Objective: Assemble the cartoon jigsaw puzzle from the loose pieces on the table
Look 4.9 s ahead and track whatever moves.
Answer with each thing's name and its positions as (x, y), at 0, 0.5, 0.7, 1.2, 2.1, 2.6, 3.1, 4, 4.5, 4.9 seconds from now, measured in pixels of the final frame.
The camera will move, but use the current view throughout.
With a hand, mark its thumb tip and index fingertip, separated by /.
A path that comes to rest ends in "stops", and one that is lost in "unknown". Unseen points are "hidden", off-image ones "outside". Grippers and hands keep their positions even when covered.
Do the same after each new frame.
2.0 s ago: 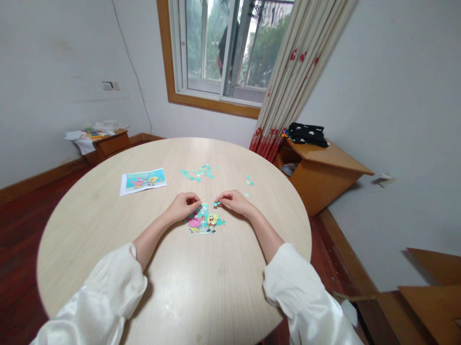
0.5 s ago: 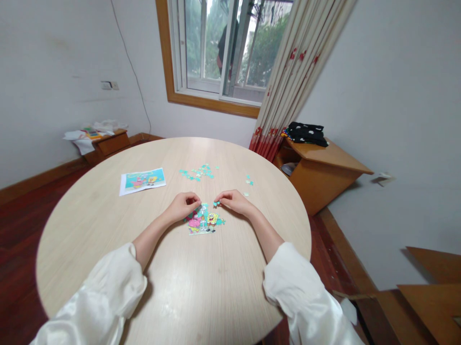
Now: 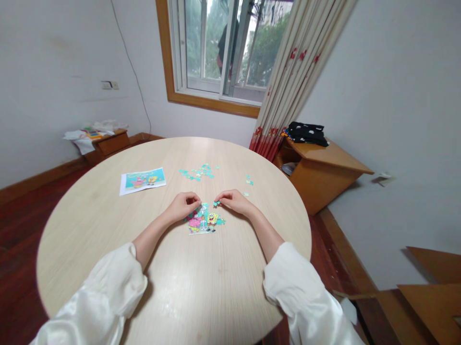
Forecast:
turquoise jigsaw piece: (216, 203) (216, 203) (216, 203) (216, 204) (216, 204) (216, 204) (216, 204) (207, 197) (204, 200) (205, 202)
right hand: (219, 202)/(215, 203) (220, 202)/(215, 203) (220, 202)/(215, 203) (220, 202)/(215, 204) (220, 202)/(215, 204) (220, 202)/(215, 203) (220, 202)/(215, 204) (210, 195)/(208, 194) (206, 201)/(204, 199) (206, 203)/(203, 200)

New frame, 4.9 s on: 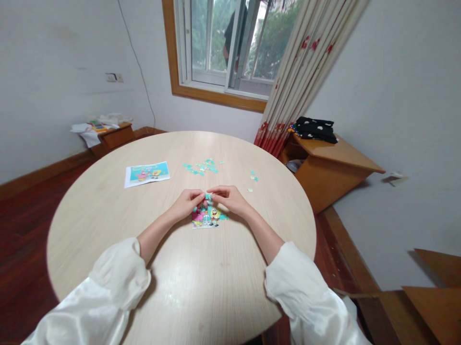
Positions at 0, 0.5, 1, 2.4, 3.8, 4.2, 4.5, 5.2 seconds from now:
turquoise jigsaw piece: (208, 196) (223, 218) (224, 221) (224, 221) (230, 185) (232, 182) (232, 181) (229, 195)
left hand: (209, 195)/(205, 206) (207, 193)/(201, 205) (208, 195)/(200, 206) (208, 196)/(201, 207) (174, 177)/(175, 182) stops
right hand: (209, 198)/(206, 195) (223, 219)/(222, 217) (225, 223)/(224, 221) (222, 226)/(225, 222) (230, 186)/(232, 185) (234, 183)/(236, 180) (234, 182)/(237, 180) (231, 192)/(228, 194)

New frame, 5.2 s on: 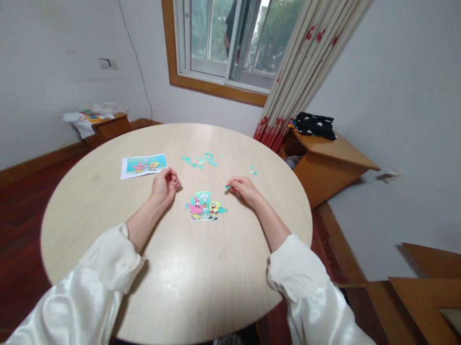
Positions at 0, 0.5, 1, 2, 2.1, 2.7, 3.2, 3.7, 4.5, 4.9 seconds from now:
turquoise jigsaw piece: (228, 188) (225, 203) stops
pale green jigsaw piece: (249, 184) (249, 184) (249, 184) hidden hidden (246, 186) (247, 184) (245, 186) (219, 211) (219, 214)
left hand: (172, 169)/(172, 174) (189, 177)/(188, 184) (212, 210)/(220, 213) (208, 203)/(216, 209) (203, 197)/(209, 203) (189, 183)/(193, 187) (188, 183)/(192, 187) (193, 187)/(196, 190) (213, 206)/(205, 206) (213, 207)/(205, 206)
right hand: (230, 185)/(227, 187) (227, 199)/(225, 203) (224, 202)/(221, 205) (229, 184)/(230, 183) (241, 176)/(240, 177) (246, 185)/(250, 182) (248, 184)/(247, 185) (245, 186)/(244, 185) (214, 216)/(218, 209) (213, 220)/(218, 214)

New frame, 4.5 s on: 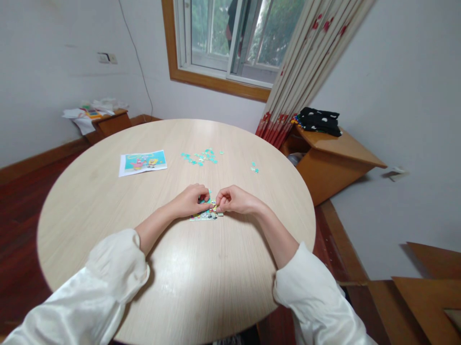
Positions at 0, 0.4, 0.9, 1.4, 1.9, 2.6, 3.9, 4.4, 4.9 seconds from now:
turquoise and white jigsaw piece: (256, 171) (256, 171) (256, 171) (256, 171) (256, 171) (256, 170) (232, 180) (221, 187) (216, 191)
left hand: (213, 205)/(205, 204) (213, 206)/(205, 205) (214, 206)/(205, 205) (214, 205)/(205, 205) (213, 206)/(204, 205) (202, 189)/(196, 196) (189, 177)/(184, 185) stops
right hand: (213, 215)/(218, 208) (213, 218)/(218, 212) (214, 217)/(220, 213) (216, 217)/(220, 212) (214, 204)/(226, 201) (256, 174)/(254, 171) (231, 175)/(227, 173) (221, 192)/(221, 178) (214, 193)/(213, 189)

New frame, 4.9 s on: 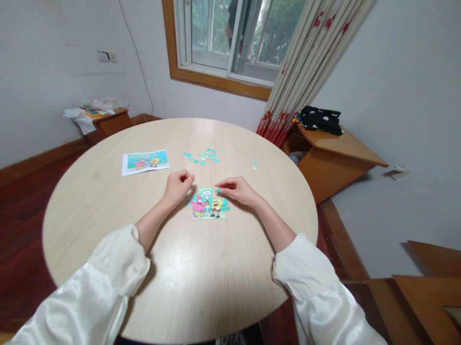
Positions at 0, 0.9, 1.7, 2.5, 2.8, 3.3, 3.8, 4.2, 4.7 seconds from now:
turquoise and white jigsaw piece: (218, 190) (220, 188) (221, 190) (221, 186) (213, 189) (207, 194) (197, 203) (187, 211) (188, 212)
left hand: (192, 177)/(188, 185) (193, 177)/(189, 185) (192, 177)/(187, 185) (192, 177)/(188, 185) (199, 178)/(196, 185) (211, 196)/(206, 194) (199, 201)/(197, 200) (190, 211)/(186, 209) (191, 210)/(190, 210)
right hand: (217, 192)/(216, 188) (218, 188)/(213, 187) (221, 191)/(218, 189) (219, 185)/(222, 183) (213, 189)/(215, 188) (206, 197)/(209, 192) stops

